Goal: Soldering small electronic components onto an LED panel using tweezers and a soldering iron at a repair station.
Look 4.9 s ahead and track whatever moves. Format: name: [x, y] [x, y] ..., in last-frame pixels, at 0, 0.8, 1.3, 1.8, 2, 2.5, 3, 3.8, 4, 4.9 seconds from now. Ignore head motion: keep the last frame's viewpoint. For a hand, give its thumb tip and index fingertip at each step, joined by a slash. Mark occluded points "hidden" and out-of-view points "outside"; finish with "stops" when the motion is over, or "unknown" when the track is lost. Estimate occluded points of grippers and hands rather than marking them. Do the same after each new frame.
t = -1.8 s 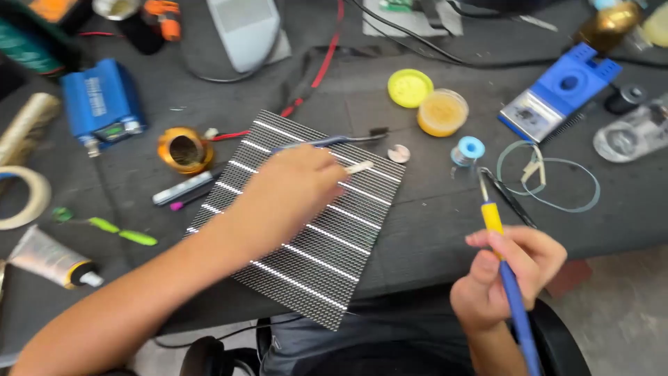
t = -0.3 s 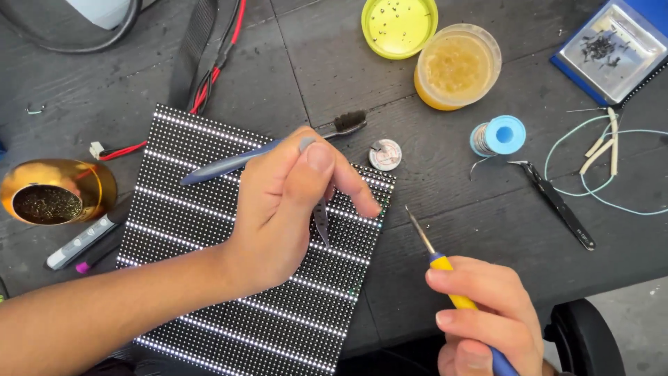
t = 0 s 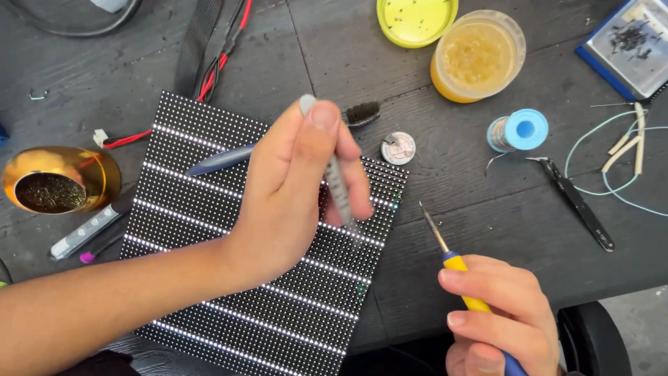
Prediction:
blue and yellow soldering iron: [470, 292] [449, 282] [453, 280] [452, 279] [451, 276] [451, 273] [446, 278] [440, 283] stops
silver tweezers with holes: [333, 172] [357, 158] [372, 166] [383, 166] [386, 166] [389, 168] stops
left hand: [325, 114]/[346, 154] [387, 174]/[381, 167] [406, 176]/[400, 170] [415, 175]/[409, 169] [417, 174]/[412, 168] [420, 176]/[415, 173] stops
right hand: [495, 357]/[462, 319] [469, 349]/[444, 315] [453, 334]/[449, 316] [449, 332]/[446, 313] [449, 329]/[445, 311] [452, 325]/[446, 311] [445, 333]/[439, 314] [435, 334]/[434, 311] [430, 337]/[434, 289] [429, 339]/[433, 288]

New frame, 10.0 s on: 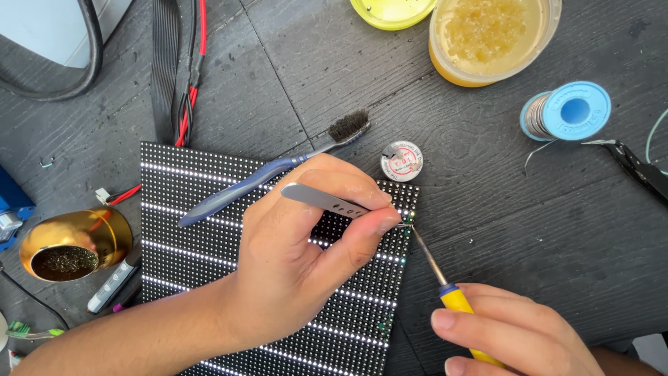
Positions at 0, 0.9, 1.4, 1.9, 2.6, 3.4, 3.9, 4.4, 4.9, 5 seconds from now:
blue and yellow soldering iron: [460, 307] [470, 310] [465, 308] [463, 307] [463, 307] [475, 308] [474, 310] [468, 311] stops
right hand: [454, 369]/[447, 317] [466, 374]/[459, 318] [462, 371]/[452, 318] [461, 372]/[450, 316] [460, 371]/[450, 317] [473, 372]/[464, 317] [471, 374]/[462, 319] stops

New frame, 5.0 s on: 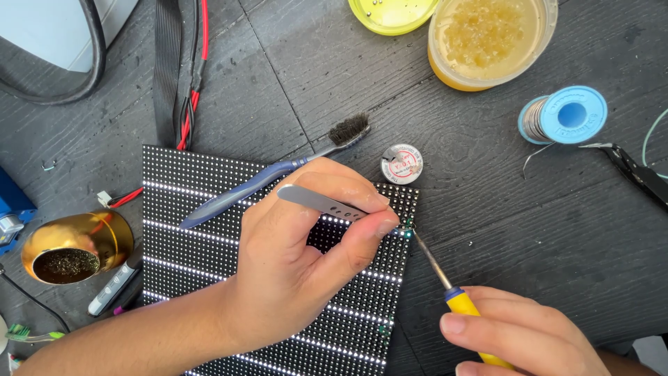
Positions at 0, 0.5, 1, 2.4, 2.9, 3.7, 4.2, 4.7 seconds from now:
blue and yellow soldering iron: [467, 311] [464, 310] [466, 312] outside outside outside [526, 368] [513, 354]
silver tweezers with holes: [341, 212] [341, 211] [341, 211] hidden hidden [304, 266] stops
blue spool of solder wire: [563, 116] [563, 116] [563, 116] [563, 116] outside [350, 279] [376, 309] [370, 284]
left hand: [387, 219]/[376, 206] [386, 217]/[377, 208] [385, 223]/[380, 208] [576, 244]/outside outside [390, 324]/[404, 266] [408, 332]/[430, 300] [411, 296]/[434, 289]
right hand: [468, 375]/[458, 321] [464, 373]/[454, 318] outside/[454, 325] unknown

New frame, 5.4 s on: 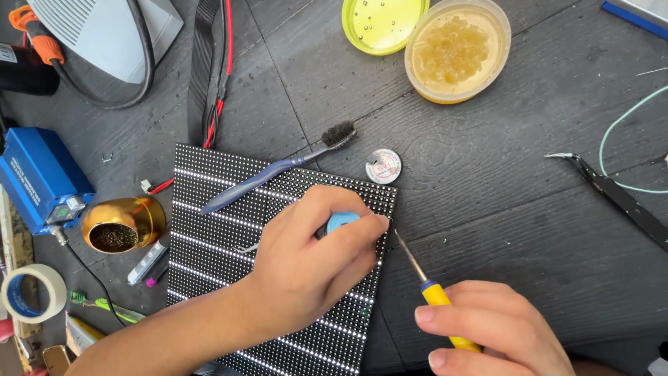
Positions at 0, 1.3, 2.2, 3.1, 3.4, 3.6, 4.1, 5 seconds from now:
blue and yellow soldering iron: [443, 306] [436, 296] [436, 294] [436, 296] [436, 296] [437, 297] [439, 300] outside
blue spool of solder wire: [343, 229] [352, 236] [354, 238] [353, 237] [353, 236] [353, 237] [355, 238] [288, 160]
left hand: [368, 234]/[381, 223] [377, 236]/[382, 225] [378, 239]/[382, 224] [377, 233]/[381, 222] [379, 235]/[380, 225] [376, 235]/[380, 224] [378, 235]/[380, 225] [263, 210]/[299, 170]
right hand: [445, 367]/[437, 351] [432, 351]/[426, 338] [430, 354]/[425, 340] [432, 353]/[425, 339] [432, 354]/[426, 341] [434, 355]/[426, 342] [435, 358]/[428, 345] outside

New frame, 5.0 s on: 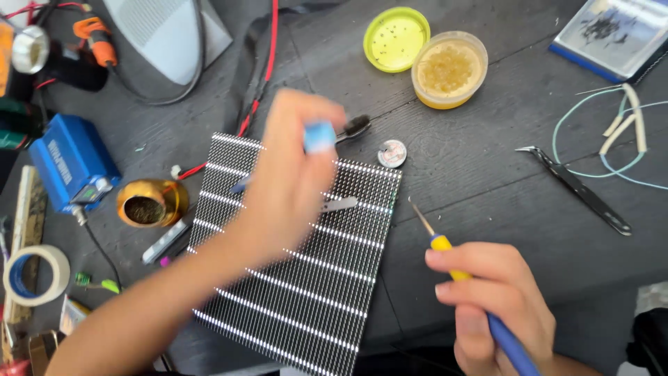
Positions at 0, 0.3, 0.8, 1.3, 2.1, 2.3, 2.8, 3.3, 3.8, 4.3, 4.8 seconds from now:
blue and yellow soldering iron: [466, 282] [476, 336] outside [0, 375] outside outside [458, 336] [455, 301] [448, 252] [435, 251] [435, 258]
silver tweezers with holes: [322, 208] [322, 208] [322, 208] [322, 208] [322, 208] [322, 208] [317, 196] [317, 172] [350, 186] [332, 178] [342, 188]
blue spool of solder wire: [319, 137] [298, 84] [297, 95] stops
left hand: [321, 140]/[342, 122] [306, 108]/[303, 83] [94, 228]/[105, 229] [87, 225]/[96, 224] [87, 224]/[90, 225] [123, 261]/[126, 262] [263, 236]/[280, 220] [332, 203]/[325, 207] [358, 194]/[357, 177] [346, 171]/[348, 157] [362, 177]/[363, 166]
right hand: [474, 308]/[446, 291] [468, 340]/[439, 319] outside outside outside outside [444, 351]/[428, 322] [446, 336]/[425, 303] [460, 300]/[439, 288] [438, 291]/[431, 296] [443, 308]/[436, 297]

